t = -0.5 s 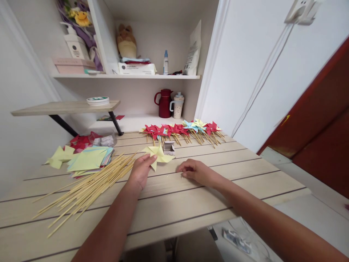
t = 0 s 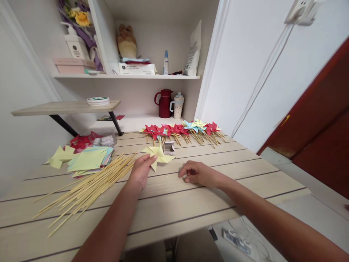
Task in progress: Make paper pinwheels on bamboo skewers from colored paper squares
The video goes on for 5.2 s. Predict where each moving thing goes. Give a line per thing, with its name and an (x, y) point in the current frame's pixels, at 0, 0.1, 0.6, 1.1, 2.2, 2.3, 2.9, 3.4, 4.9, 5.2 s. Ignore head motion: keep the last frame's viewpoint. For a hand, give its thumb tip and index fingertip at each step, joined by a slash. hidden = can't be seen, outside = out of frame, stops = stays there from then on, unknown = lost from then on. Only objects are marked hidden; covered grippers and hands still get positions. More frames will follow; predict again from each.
yellow paper pinwheel: (158, 155) (158, 155) (158, 155) (158, 155) (158, 155) (157, 154) (148, 151) (154, 153) (165, 154) (166, 153)
small metal thumbtack: hidden hidden hidden hidden hidden (173, 157) (168, 168) (165, 177) stops
left hand: (160, 156)/(157, 154) (160, 156)/(157, 154) (159, 156)/(157, 154) (159, 156)/(157, 155) (158, 156)/(155, 155) (158, 155)/(155, 156) (149, 153)/(148, 153) (155, 154)/(154, 154) (168, 161)/(164, 152) (165, 159)/(162, 155)
right hand: (186, 181)/(181, 178) (186, 180)/(182, 179) (186, 181)/(184, 180) (185, 180)/(185, 180) (180, 164)/(181, 166) (175, 159)/(176, 161) (167, 177)/(165, 182) (170, 156)/(169, 154) (168, 157)/(168, 158) (169, 156)/(168, 157)

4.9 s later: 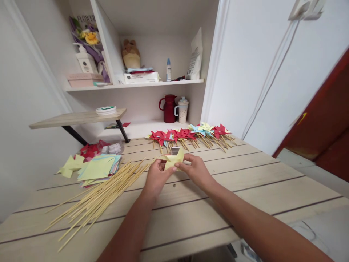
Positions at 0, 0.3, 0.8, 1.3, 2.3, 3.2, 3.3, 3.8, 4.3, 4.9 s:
yellow paper pinwheel: (173, 160) (174, 160) (175, 160) (175, 160) (157, 160) (158, 160) (158, 160) (158, 160) (160, 155) (166, 154)
left hand: (177, 168)/(172, 158) (174, 166)/(170, 161) (174, 164)/(173, 166) (173, 164)/(172, 165) (158, 160)/(154, 162) (159, 161)/(155, 162) (159, 161)/(155, 162) (158, 160)/(155, 162) (159, 158)/(158, 160) (164, 159)/(165, 160)
right hand: (177, 163)/(176, 165) (177, 163)/(176, 164) (176, 163)/(176, 164) (177, 163)/(176, 164) (179, 183)/(176, 184) (177, 188)/(176, 187) (176, 187)/(176, 187) (174, 183)/(174, 186) (167, 160)/(167, 162) (169, 161)/(170, 163)

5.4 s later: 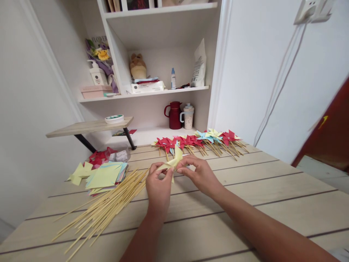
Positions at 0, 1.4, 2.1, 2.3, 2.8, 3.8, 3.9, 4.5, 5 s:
yellow paper pinwheel: (174, 162) (176, 162) (178, 161) (179, 161) (181, 163) stops
right hand: (178, 168)/(178, 172) (179, 168)/(181, 170) (179, 166)/(186, 156) (179, 167)/(186, 143) (178, 168)/(176, 166) (180, 166)/(180, 169) (180, 166)/(181, 170) (181, 166)/(182, 170) (182, 166)/(179, 163)

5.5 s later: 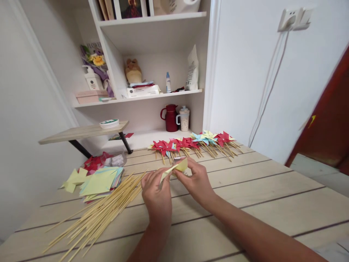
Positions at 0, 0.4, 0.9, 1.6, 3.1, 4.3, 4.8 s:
yellow paper pinwheel: (177, 168) (179, 175) (180, 180) (180, 178) (188, 162) stops
left hand: (168, 173)/(172, 170) (166, 177)/(174, 175) (165, 180)/(176, 177) (166, 179)/(176, 176) (152, 181)/(154, 180) (140, 190)/(144, 182) (69, 215)/(74, 216)
right hand: (175, 170)/(175, 170) (179, 172)/(179, 171) (181, 173)/(178, 177) (181, 173)/(178, 176) (190, 161)/(188, 161) (189, 162)/(188, 162) (187, 162)/(187, 162)

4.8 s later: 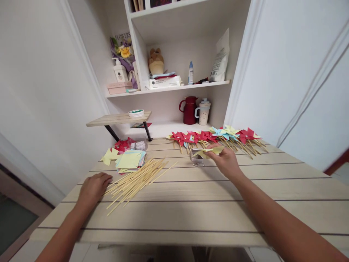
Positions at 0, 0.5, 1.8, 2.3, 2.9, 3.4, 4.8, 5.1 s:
yellow paper pinwheel: (207, 151) (206, 153) (207, 151) (212, 142) (214, 142) (204, 156) (212, 162) (211, 164)
bamboo skewer: (162, 174) (162, 174) (173, 177) (199, 168) (198, 164) (176, 155) (193, 161) (191, 160)
left hand: (110, 179)/(112, 181) (111, 183)/(113, 187) (168, 177)/(169, 181) (193, 169)/(196, 171) (195, 167)/(198, 168) (179, 158)/(182, 162) (192, 167)/(195, 172) (192, 168)/(194, 160)
right hand: (206, 151)/(206, 152) (204, 153)/(204, 154) (204, 152)/(207, 150) (210, 143)/(212, 143) (213, 142)/(214, 141) (201, 158)/(202, 155) (211, 157)/(210, 159) (211, 159)/(209, 161)

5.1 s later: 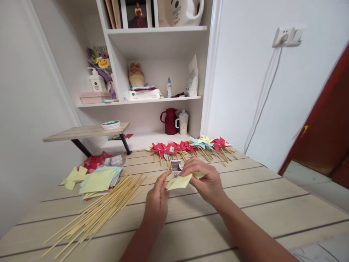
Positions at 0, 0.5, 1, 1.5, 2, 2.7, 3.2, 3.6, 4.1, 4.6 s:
bamboo skewer: (166, 176) (172, 179) (173, 179) (173, 179) (174, 179) (174, 180) stops
left hand: (167, 185)/(171, 175) (167, 189)/(172, 179) (167, 189)/(173, 179) (168, 190)/(175, 179) stops

